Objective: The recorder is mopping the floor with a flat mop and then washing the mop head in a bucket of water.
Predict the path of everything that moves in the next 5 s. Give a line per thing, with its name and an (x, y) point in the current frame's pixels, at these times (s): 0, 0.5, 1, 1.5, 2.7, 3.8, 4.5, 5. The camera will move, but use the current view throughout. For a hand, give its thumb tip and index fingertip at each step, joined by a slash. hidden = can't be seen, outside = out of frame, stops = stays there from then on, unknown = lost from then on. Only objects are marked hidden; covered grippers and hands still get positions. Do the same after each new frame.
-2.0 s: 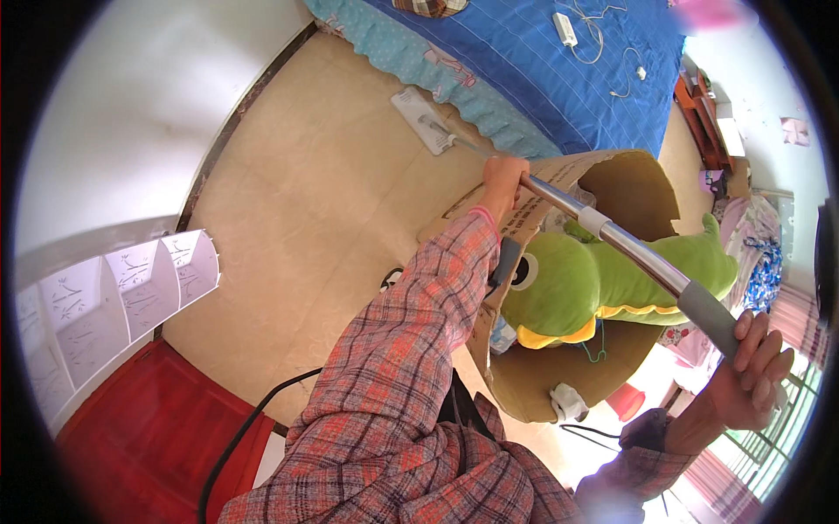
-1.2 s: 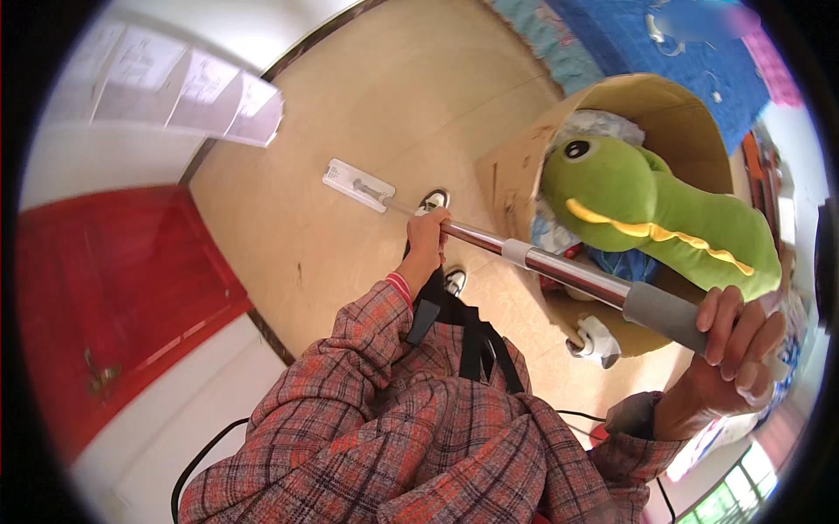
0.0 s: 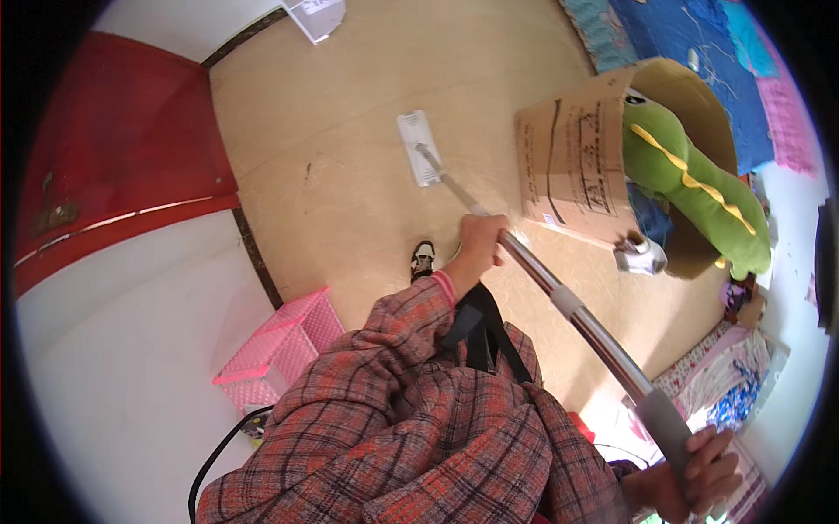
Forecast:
flat mop with grey pad and metal handle: (419, 148) (433, 207) (577, 205) (519, 195) (640, 415) (597, 473) (577, 433) (580, 438)
left hand: (505, 222)/(499, 233) (488, 260)/(479, 265) (583, 264)/(574, 268) (521, 230)/(514, 238) (595, 420)/(593, 421) (557, 481)/(555, 483) (556, 456)/(555, 458) (573, 458)/(566, 460)
right hand: (703, 509)/(699, 500) (662, 484)/(656, 481) (653, 496)/(649, 493) (664, 478)/(668, 470) outside outside (581, 461)/(581, 464) (574, 440)/(574, 439)

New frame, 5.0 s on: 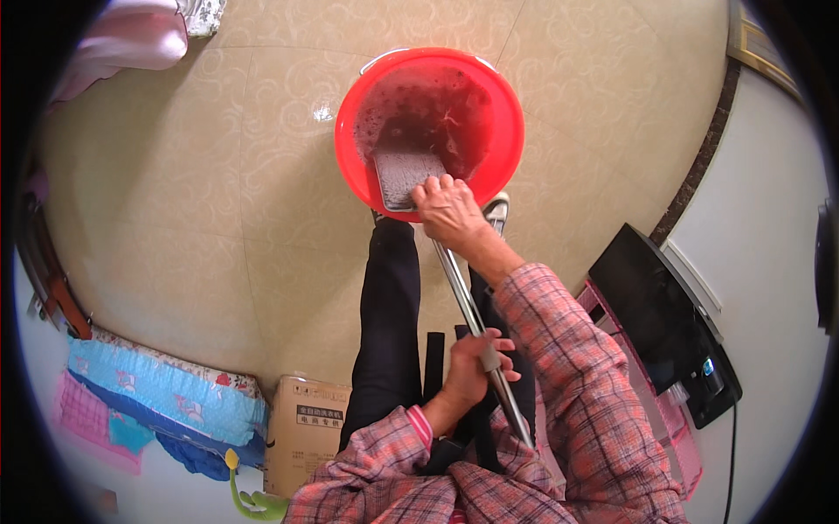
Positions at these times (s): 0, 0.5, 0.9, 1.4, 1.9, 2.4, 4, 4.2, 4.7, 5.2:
flat mop with grey pad and metal handle: (408, 173) (408, 173) (413, 162) (405, 164) (403, 178) (400, 165) (432, 220) (435, 236) (421, 234) (435, 254)
left hand: (479, 331)/(495, 330) (393, 210)/(425, 216) (397, 201)/(420, 210) (359, 193)/(394, 173) (359, 186)/(390, 171) (357, 192)/(388, 171) (430, 294)/(437, 265) (438, 311)/(444, 284) (443, 306)/(444, 274) (452, 333)/(461, 294)
right hand: (430, 207)/(429, 196) (445, 200)/(435, 185) (414, 133)/(411, 125) (407, 210)/(392, 194) (391, 153)/(390, 152) (384, 200)/(368, 187) (448, 278)/(435, 243) (430, 251)/(421, 218) (425, 264)/(423, 222) (401, 191)/(414, 187)

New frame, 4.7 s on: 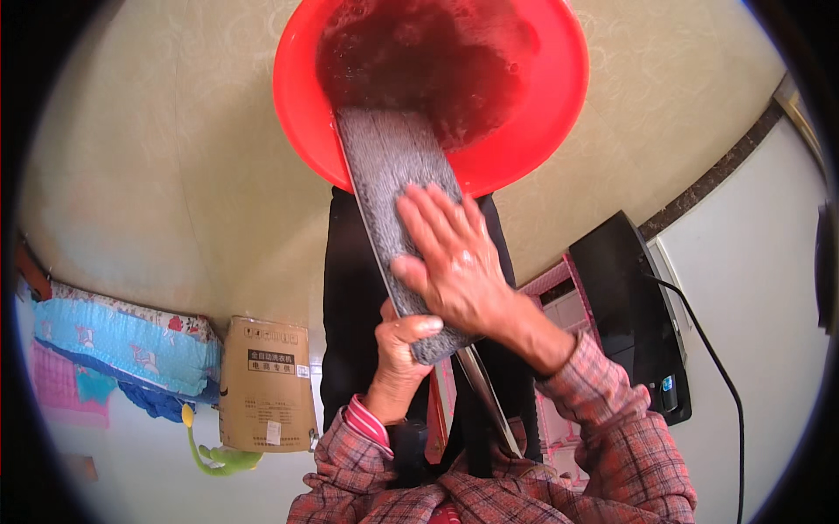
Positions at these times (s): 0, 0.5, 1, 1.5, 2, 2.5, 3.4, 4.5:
flat mop with grey pad and metal handle: (408, 216) (421, 238) (413, 223) (442, 250) (423, 227) (434, 254) (414, 198) (433, 233)
left hand: (425, 324)/(431, 272) (432, 354)/(447, 296) (448, 353)/(450, 310) (468, 360)/(478, 311) (457, 349)/(470, 298) (455, 362)/(466, 309) (432, 351)/(456, 261) (458, 335)/(465, 306)
right hand: (408, 265)/(413, 202) (386, 140)/(404, 133) (410, 311)/(385, 267) (378, 158)/(384, 139) (416, 289)/(389, 248) (395, 144)/(401, 131) (481, 327)/(458, 304) (439, 148)/(426, 156)

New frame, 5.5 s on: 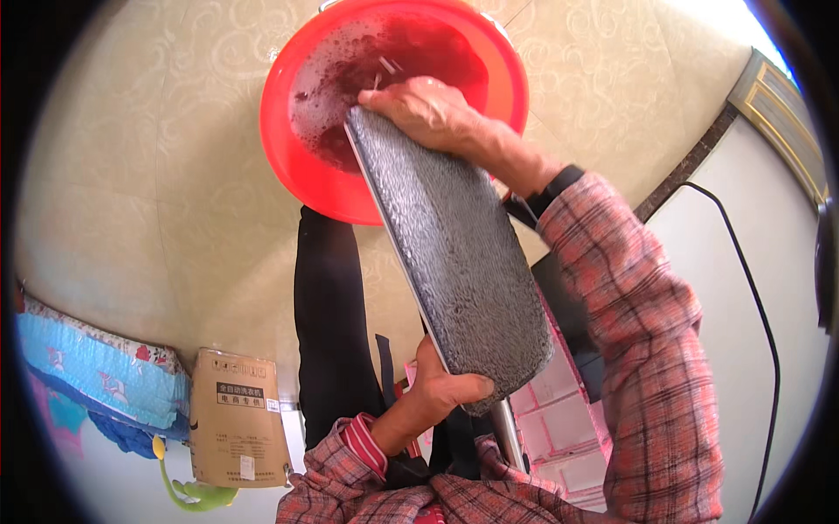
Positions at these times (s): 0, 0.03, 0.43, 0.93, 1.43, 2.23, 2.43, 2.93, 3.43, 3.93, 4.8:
flat mop with grey pad and metal handle: (451, 253) (451, 249) (445, 234) (392, 200) (422, 226) (437, 237) (406, 224) (400, 211) (403, 197) (479, 250) (447, 272)
left hand: (486, 384)/(492, 315) (488, 384)/(494, 314) (477, 369)/(485, 306) (430, 335)/(431, 259) (448, 349)/(459, 279) (465, 374)/(477, 309) (440, 333)/(447, 276) (343, 272)/(434, 262) (366, 287)/(417, 246) (508, 355)/(518, 324) (464, 364)/(490, 323)
right hand: (370, 99)/(374, 104) (370, 97)/(375, 102) (404, 94)/(397, 90) (436, 345)/(395, 295) (354, 200)/(330, 157) (404, 77)/(399, 85) (453, 210)/(441, 177) (433, 358)/(393, 318) (428, 346)/(402, 276) (391, 156)/(368, 117) (443, 76)/(427, 61)

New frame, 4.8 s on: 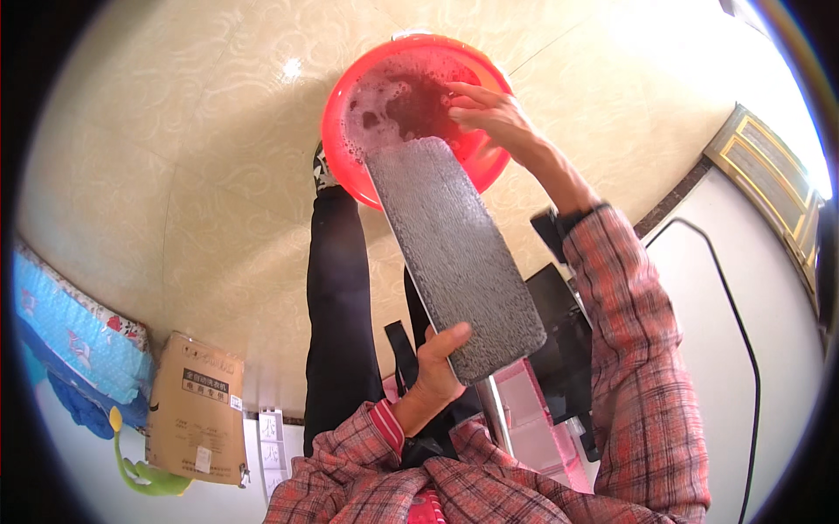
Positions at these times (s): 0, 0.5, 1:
flat mop with grey pad and metal handle: (455, 255) (338, 275) (236, 374)
left hand: (463, 328)/(482, 304) (373, 339)/(418, 321) (263, 379)/(272, 369)
right hand: (472, 112)/(461, 99) (542, 284)/(533, 274) (646, 314)/(653, 307)

